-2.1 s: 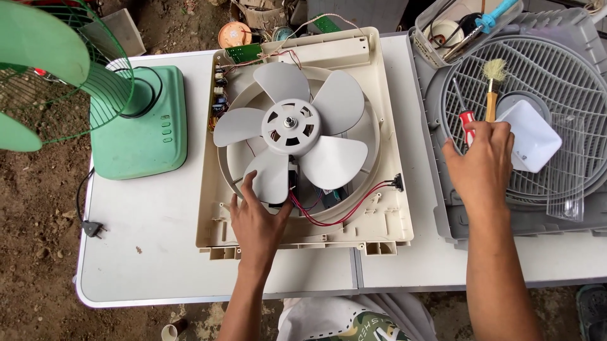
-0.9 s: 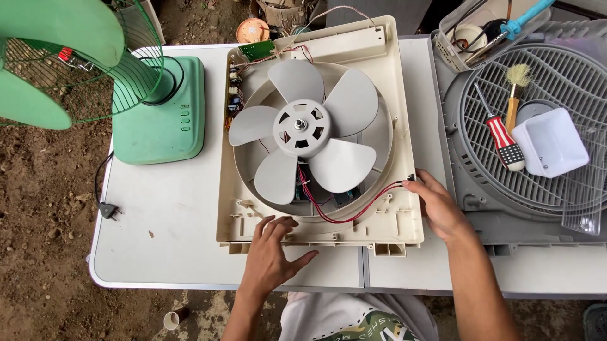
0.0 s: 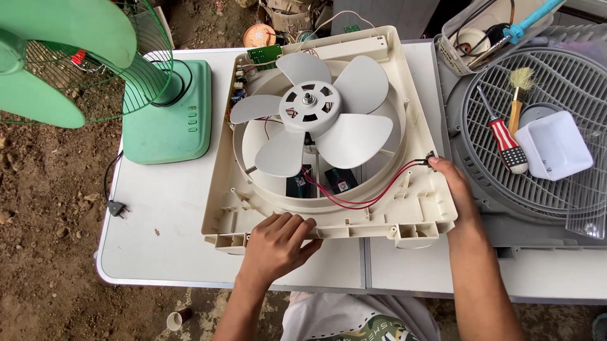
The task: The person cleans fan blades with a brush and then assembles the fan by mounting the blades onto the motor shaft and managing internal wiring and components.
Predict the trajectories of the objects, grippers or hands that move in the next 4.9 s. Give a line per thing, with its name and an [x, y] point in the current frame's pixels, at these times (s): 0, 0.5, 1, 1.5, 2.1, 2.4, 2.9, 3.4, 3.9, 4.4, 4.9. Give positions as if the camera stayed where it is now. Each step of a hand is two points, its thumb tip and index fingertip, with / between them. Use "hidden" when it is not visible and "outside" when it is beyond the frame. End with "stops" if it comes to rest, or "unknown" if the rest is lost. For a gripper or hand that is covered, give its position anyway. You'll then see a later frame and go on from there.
cream plastic box fan housing: [322, 140] [332, 140] [325, 153] [324, 148] [327, 148] stops
gray five-blade fan propeller: [309, 104] [309, 104] [309, 104] [309, 104] [309, 104] [309, 104] [304, 126] [301, 123] [303, 124] [303, 129] [309, 129]
black rechargeable battery: [340, 180] [340, 180] [340, 180] [340, 180] [351, 203] [351, 200] [360, 188] [364, 167] [367, 168] [365, 185] [365, 185]
small metal retaining nut: [309, 99] [309, 99] [309, 99] [309, 99] [309, 99] [309, 99] [309, 99] [309, 99] [309, 99] [309, 99] [305, 118]
left hand: [319, 230]/[309, 231] [333, 225]/[328, 220] [325, 242]/[317, 245] [301, 216]/[276, 206] [305, 206]/[279, 196] [293, 218]/[261, 191] [356, 171]/[368, 150] [349, 159]/[360, 153] [351, 155]/[357, 156] [299, 145]/[305, 115] [306, 138]/[305, 116]
right hand: [432, 159]/[435, 171] [432, 150]/[430, 158] [422, 179]/[424, 173] [352, 214]/[376, 192] [355, 199]/[377, 192] [353, 198]/[375, 190] [357, 187]/[378, 179] [365, 180]/[381, 161] [365, 178]/[380, 159] [457, 135]/[461, 130] [307, 122]/[312, 113]

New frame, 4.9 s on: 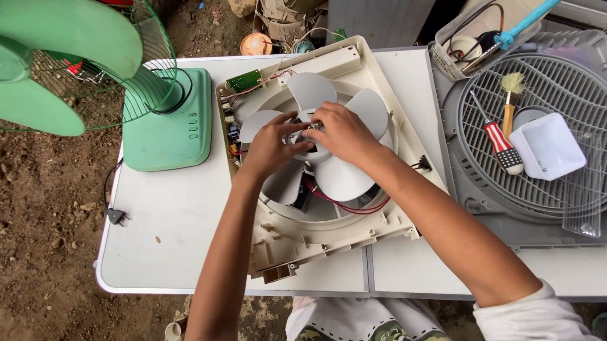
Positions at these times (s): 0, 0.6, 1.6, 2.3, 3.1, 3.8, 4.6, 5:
small metal retaining nut: [316, 128] hidden hidden [304, 132] stops
right hand: [311, 131]/[315, 121] [324, 131]/[317, 134] [309, 134]/[309, 129] [313, 133]/[305, 133] [313, 141]/[303, 133] [315, 139]/[308, 142] [307, 133]/[311, 133] [314, 134]/[301, 137]

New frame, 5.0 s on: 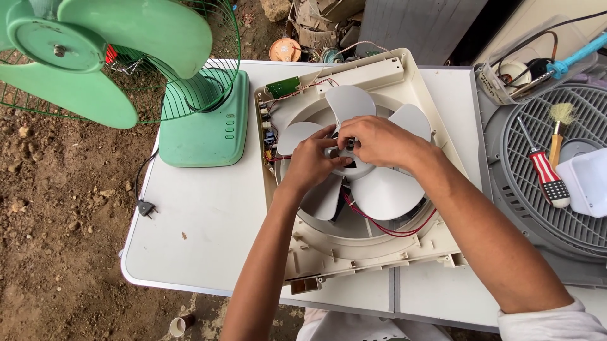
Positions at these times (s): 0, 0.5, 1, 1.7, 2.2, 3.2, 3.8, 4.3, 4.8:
left hand: [350, 162]/[346, 143] [349, 162]/[346, 142] [350, 163]/[345, 141] [353, 184]/[343, 126] [351, 183]/[345, 128] [355, 183]/[342, 130] [359, 184]/[339, 128] stops
right hand: [356, 146]/[343, 147] [352, 148]/[344, 146] [350, 141]/[356, 148] [362, 150]/[359, 143] [351, 151]/[352, 142] [351, 154]/[344, 136] [336, 143]/[339, 129] [335, 148]/[339, 136] [335, 148]/[337, 135]

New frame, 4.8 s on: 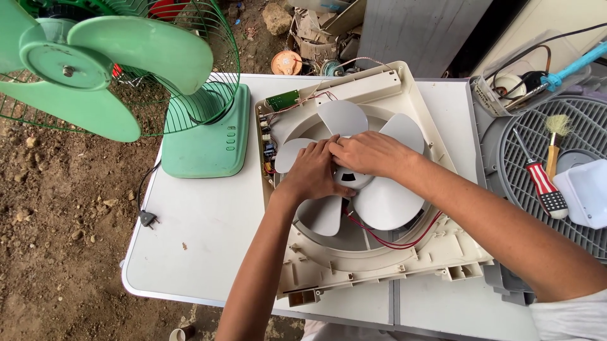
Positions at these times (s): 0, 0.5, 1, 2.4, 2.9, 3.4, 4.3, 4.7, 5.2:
left hand: [356, 196]/[338, 135] [358, 195]/[338, 136] [364, 195]/[342, 134] [359, 190]/[343, 132] [356, 189]/[342, 137] [287, 195]/[296, 188] [283, 188]/[297, 183] [283, 191]/[298, 185] [302, 197]/[311, 186]
right hand: [333, 158]/[335, 145] [335, 156]/[336, 146] [378, 147]/[406, 161] [349, 178]/[381, 159] [347, 181]/[359, 162] [346, 179]/[362, 155] [445, 154]/[440, 154] [444, 149]/[439, 150] [360, 180]/[351, 133]

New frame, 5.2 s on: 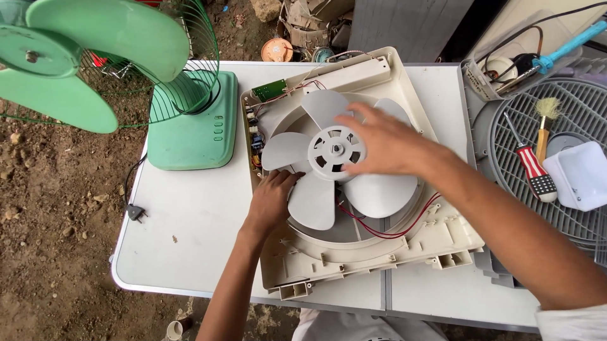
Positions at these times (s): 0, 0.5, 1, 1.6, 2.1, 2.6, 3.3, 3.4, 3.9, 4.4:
cream plastic box fan housing: [353, 172] [353, 165] [355, 159] [354, 157] [358, 158] [353, 176] [354, 162] stops
gray five-blade fan propeller: [337, 152] [337, 149] [337, 150] [337, 148] [340, 145] [363, 70] [434, 66] [421, 70] [404, 76] [399, 83]
black rechargeable battery: hidden hidden hidden hidden hidden hidden [329, 205] [327, 204] [290, 208] [295, 247]
left hand: [292, 189]/[301, 178] [306, 192]/[320, 162] [318, 169]/[321, 150] [323, 174]/[327, 156] [326, 171]/[330, 150] [338, 161]/[333, 134] [344, 227]/[319, 194] [331, 216]/[317, 195] [296, 214]/[286, 192] [301, 244]/[298, 229]
right hand: [348, 170]/[339, 122] [350, 178]/[321, 133] [352, 178]/[321, 136] [351, 179]/[319, 127] [352, 177]/[325, 125] [357, 155]/[331, 80] [403, 83]/[452, 40] [390, 89]/[435, 46] [379, 98]/[415, 56] [373, 109]/[406, 61]

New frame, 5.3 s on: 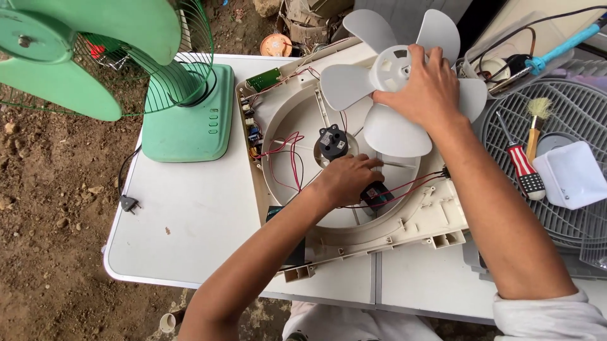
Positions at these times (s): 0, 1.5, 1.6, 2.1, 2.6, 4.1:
gray five-blade fan propeller: [400, 74] [360, 96] [363, 95] [376, 93] [391, 90] [358, 111]
black rechargeable battery: [286, 237] [286, 237] [286, 237] [286, 237] [286, 237] [315, 265]
black rechargeable battery: [376, 194] [394, 231] [395, 232] [396, 235] [425, 226] [426, 235]
left hand: [360, 188]/[382, 181] [373, 199]/[374, 202] [392, 224]/[375, 198] [403, 205]/[403, 185] [381, 206]/[384, 205] [319, 286]/[317, 240]
right hand: [374, 98]/[412, 50] [334, 124]/[366, 74] [337, 123]/[369, 73] [358, 118]/[381, 68] [371, 115]/[399, 66] [344, 138]/[361, 86]

